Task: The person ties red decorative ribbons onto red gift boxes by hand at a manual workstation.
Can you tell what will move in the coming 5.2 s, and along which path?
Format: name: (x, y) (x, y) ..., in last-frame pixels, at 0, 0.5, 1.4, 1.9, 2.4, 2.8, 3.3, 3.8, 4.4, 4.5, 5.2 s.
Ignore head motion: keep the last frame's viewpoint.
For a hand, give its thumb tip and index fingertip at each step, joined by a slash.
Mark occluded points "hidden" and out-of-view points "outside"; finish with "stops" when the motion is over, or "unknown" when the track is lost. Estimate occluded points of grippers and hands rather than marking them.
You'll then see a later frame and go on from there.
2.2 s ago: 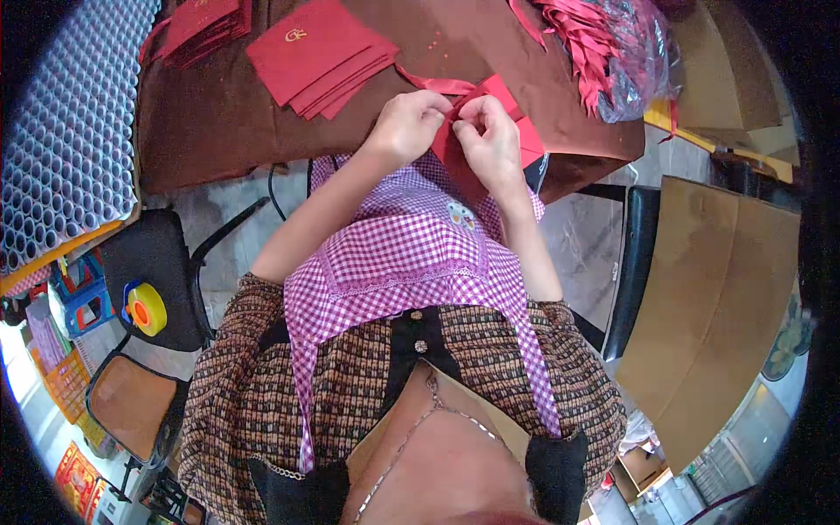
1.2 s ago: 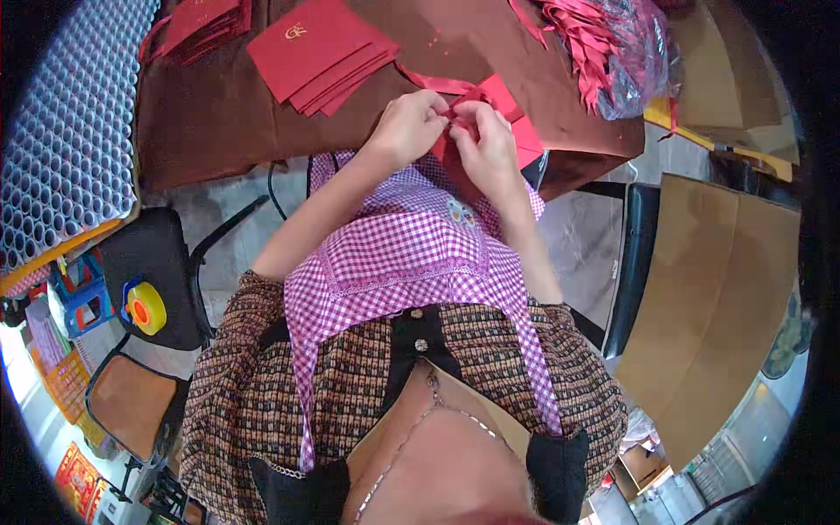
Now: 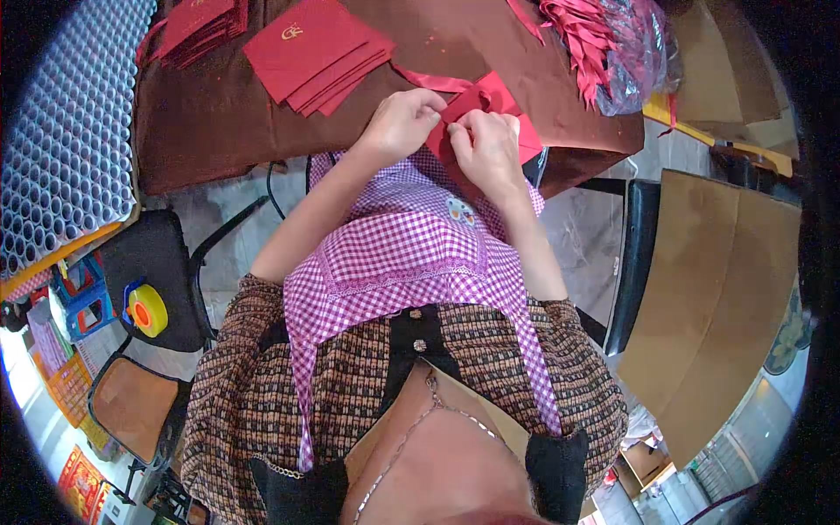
red paper gift bag with gold logo: (483, 134) (487, 135) (481, 163) (491, 170) (490, 167) (500, 179) (478, 164) (492, 94) (477, 96) (472, 102) (463, 109)
red satin ribbon: (444, 84) (446, 84) (474, 125) (478, 169) (481, 173) (502, 168) (516, 99) (473, 70) (412, 39) (406, 44) hidden
left hand: (433, 116)/(438, 107) (440, 114)/(445, 107) (466, 136)/(469, 125) (466, 152)/(481, 149) (454, 153)/(458, 116) (473, 144)/(483, 135) (447, 120)/(461, 117) (452, 64)/(459, 44) (423, 80)/(412, 61) (428, 79)/(415, 63) (435, 80)/(429, 74)
right hand: (454, 126)/(464, 129) (454, 126)/(463, 123) (490, 125)/(484, 121) (487, 145)/(472, 134) (490, 144)/(487, 139) (530, 138)/(530, 133) (564, 101)/(565, 87) (503, 167)/(505, 117) (503, 133)/(491, 108) (500, 136)/(489, 111) (545, 40)/(555, 36)

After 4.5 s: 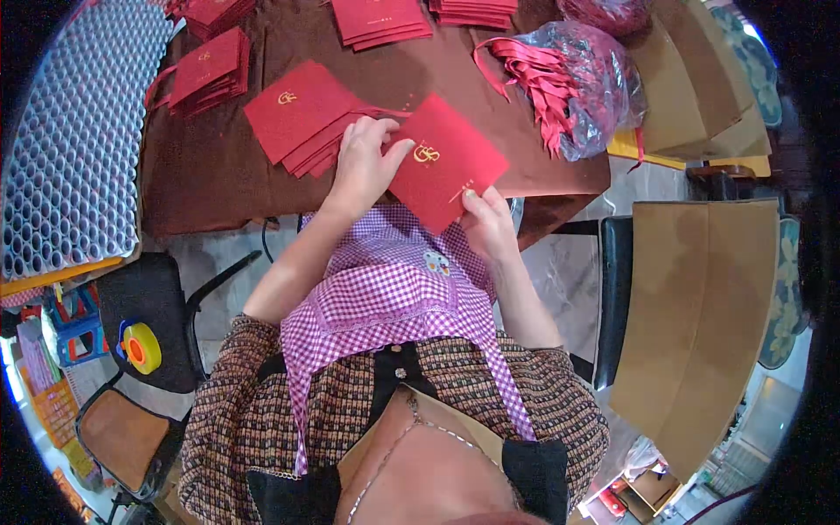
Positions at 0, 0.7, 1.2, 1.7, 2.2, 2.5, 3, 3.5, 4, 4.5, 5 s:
red paper gift bag with gold logo: (442, 163) (436, 170) (430, 175) (430, 178) (434, 165) (434, 171) (427, 180) (426, 179) (428, 181) stops
red satin ribbon: (385, 113) hidden hidden (379, 135) (376, 138) (376, 132) hidden hidden hidden hidden (363, 139)
red satin ribbon: hidden (489, 70) (517, 111) (492, 90) (492, 83) (495, 83) (491, 116) (492, 118) (489, 116) (483, 120) (492, 111)
left hand: (403, 144)/(393, 130) (411, 144)/(406, 139) (407, 149)/(404, 138) (405, 157)/(401, 148) (403, 158)/(401, 149) (411, 151)/(407, 142) (408, 149)/(405, 137) (409, 151)/(405, 132) (403, 147)/(402, 127) (410, 150)/(409, 133) (410, 152)/(408, 133)
right hand: (468, 193)/(458, 170) (509, 98)/(518, 93) (531, 139)/(530, 127) (492, 122)/(486, 113) (462, 111)/(459, 101) (459, 113)/(453, 104) (426, 134)/(427, 128) (428, 135)/(428, 130) (425, 141)/(426, 139) (421, 140)/(425, 135) (428, 142)/(433, 143)

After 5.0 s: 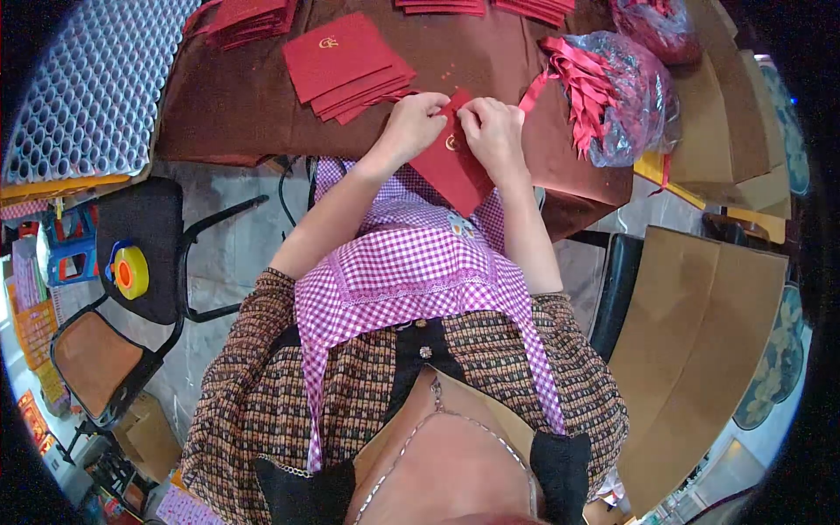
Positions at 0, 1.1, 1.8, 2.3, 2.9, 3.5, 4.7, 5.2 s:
red paper gift bag with gold logo: (459, 154) (457, 170) (458, 165) (464, 163) (463, 163) (472, 157) (488, 144) (489, 145)
red satin ribbon: (398, 96) (405, 93) (432, 100) (431, 100) (424, 101) (448, 93) (439, 97) (439, 98)
red satin ribbon: (532, 96) (472, 128) (494, 142) (507, 142) (503, 140) (552, 133) (494, 112) (497, 111)
left hand: (442, 118)/(444, 100) (449, 133)/(456, 132) (384, 72)/(383, 53) (443, 142)/(438, 127) (439, 141)/(430, 134) (451, 132)/(439, 128) (442, 131)/(458, 117) (448, 130)/(459, 112)
right hand: (462, 112)/(467, 114) (474, 119)/(467, 110) (499, 131)/(499, 127) (532, 102)/(526, 103) (538, 120)/(547, 113) (622, 149)/(614, 128) (475, 135)/(478, 125) (472, 133)/(478, 127)

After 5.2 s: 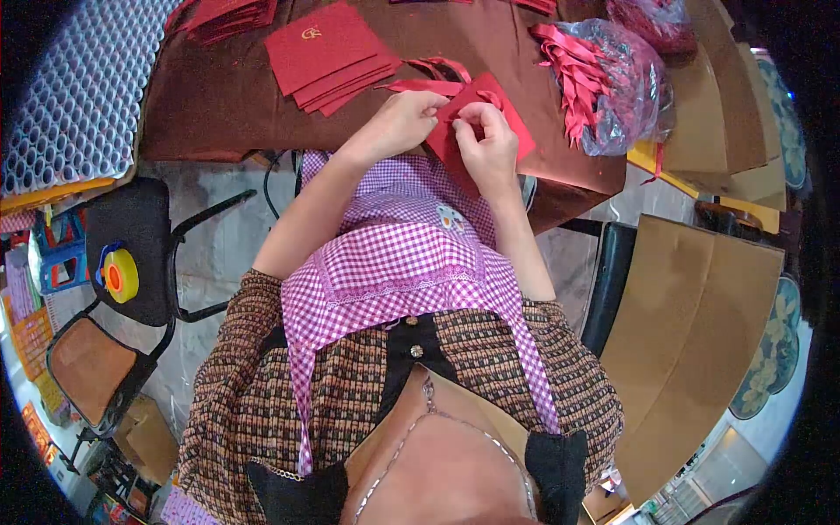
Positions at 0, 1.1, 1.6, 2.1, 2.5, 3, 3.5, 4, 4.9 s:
red paper gift bag with gold logo: (478, 134) (488, 129) (478, 172) (481, 178) (480, 180) (482, 174) (483, 181) (469, 118) outside
red satin ribbon: (425, 87) (429, 85) (472, 99) hidden hidden hidden (494, 123) hidden hidden
red satin ribbon: (486, 100) (491, 100) (499, 173) (493, 185) (494, 183) (493, 185) (506, 110) (451, 48) outside
left hand: (435, 120)/(446, 101) (440, 119)/(452, 108) (461, 136)/(470, 128) (467, 150)/(480, 145) (472, 153)/(486, 147) (463, 148)/(466, 113) (460, 150)/(467, 132) (427, 89)/(438, 79) outside
right hand: (460, 122)/(466, 116) (463, 121)/(468, 113) (487, 127)/(484, 121) (483, 140)/(472, 136) (479, 145)/(476, 147) (481, 137)/(479, 141) (524, 76)/(523, 85) (519, 105)/(520, 69) outside

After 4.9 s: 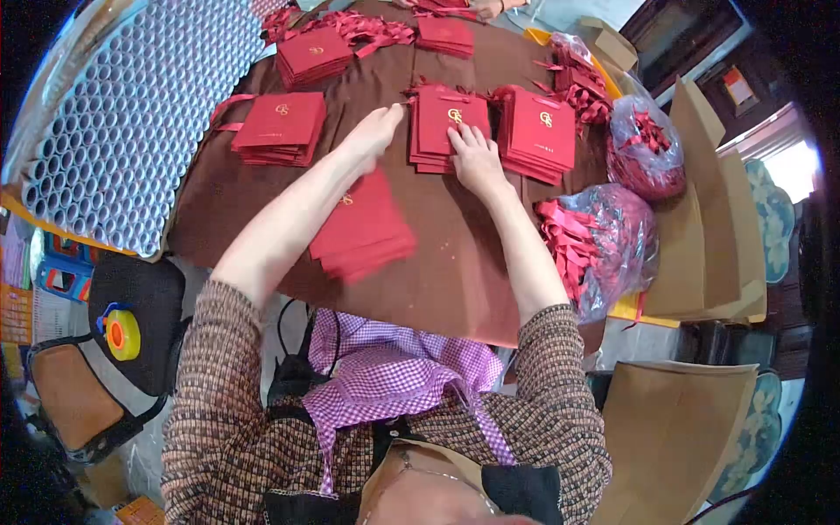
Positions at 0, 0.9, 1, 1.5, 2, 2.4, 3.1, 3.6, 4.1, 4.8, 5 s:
red paper gift bag with gold logo: (354, 210) (354, 210) (350, 210) (380, 225) (391, 235) (443, 268) (457, 323) (456, 322) (454, 327) stops
stack of flat red paper gift bags: (364, 228) (364, 228) (359, 226) (383, 235) (392, 245) (389, 257) stops
red satin ribbon: hidden hidden hidden hidden hidden hidden hidden hidden (519, 268) (495, 275) (492, 273)
bunch of red satin ribbons: (567, 241) (567, 241) (567, 241) (567, 241) (567, 241) (570, 238) (566, 247) (556, 252) (543, 286) stops
left hand: (400, 103)/(398, 107) (364, 156)/(350, 149) (356, 184)/(339, 166) (377, 213)/(353, 191) (372, 205)/(357, 190) (428, 231)/(420, 218) (437, 297)/(436, 291) (433, 294)/(432, 289) (436, 300)/(440, 287) stops
right hand: (458, 156)/(452, 129) (478, 199)/(480, 179) (492, 225)/(494, 207) (416, 285)/(405, 271) (520, 269)/(522, 257) (564, 218)/(565, 211) (543, 246)/(543, 240) (530, 241)/(546, 220) (531, 293)/(521, 281) (462, 304)/(463, 296) (459, 303)/(462, 298)

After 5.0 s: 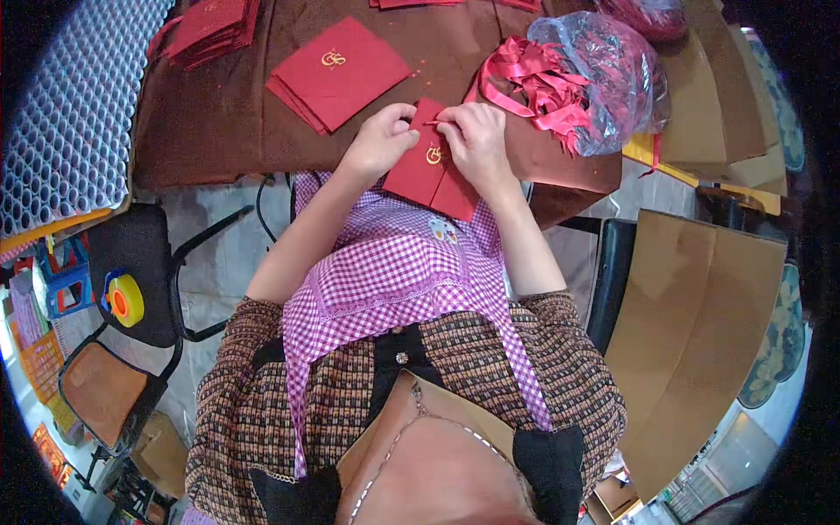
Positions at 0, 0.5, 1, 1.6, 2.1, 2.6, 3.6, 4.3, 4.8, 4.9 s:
red paper gift bag with gold logo: (438, 159) (439, 158) (438, 159) (438, 165) (441, 162) (447, 176) (442, 178) (449, 183) (462, 182) (462, 182)
red satin ribbon: (475, 87) (480, 86) (480, 87) (479, 91) (438, 122) (451, 141) (448, 149) (443, 147) (413, 121) (407, 121)
left hand: (417, 136)/(416, 116) (418, 136)/(420, 117) (417, 136)/(421, 117) (416, 137)/(420, 117) (419, 138)/(417, 119) (427, 144)/(437, 143) (424, 146)/(436, 141) (426, 145)/(424, 145) (372, 111)/(380, 107) (356, 104)/(360, 93)
right hand: (443, 127)/(446, 120) (438, 126)/(448, 124) (436, 122)/(449, 123) (431, 129)/(437, 126) (443, 111)/(438, 101) (445, 132)/(440, 125) (447, 150)/(453, 142) (456, 139)/(449, 135) (474, 136)/(469, 132) (474, 137)/(470, 133)

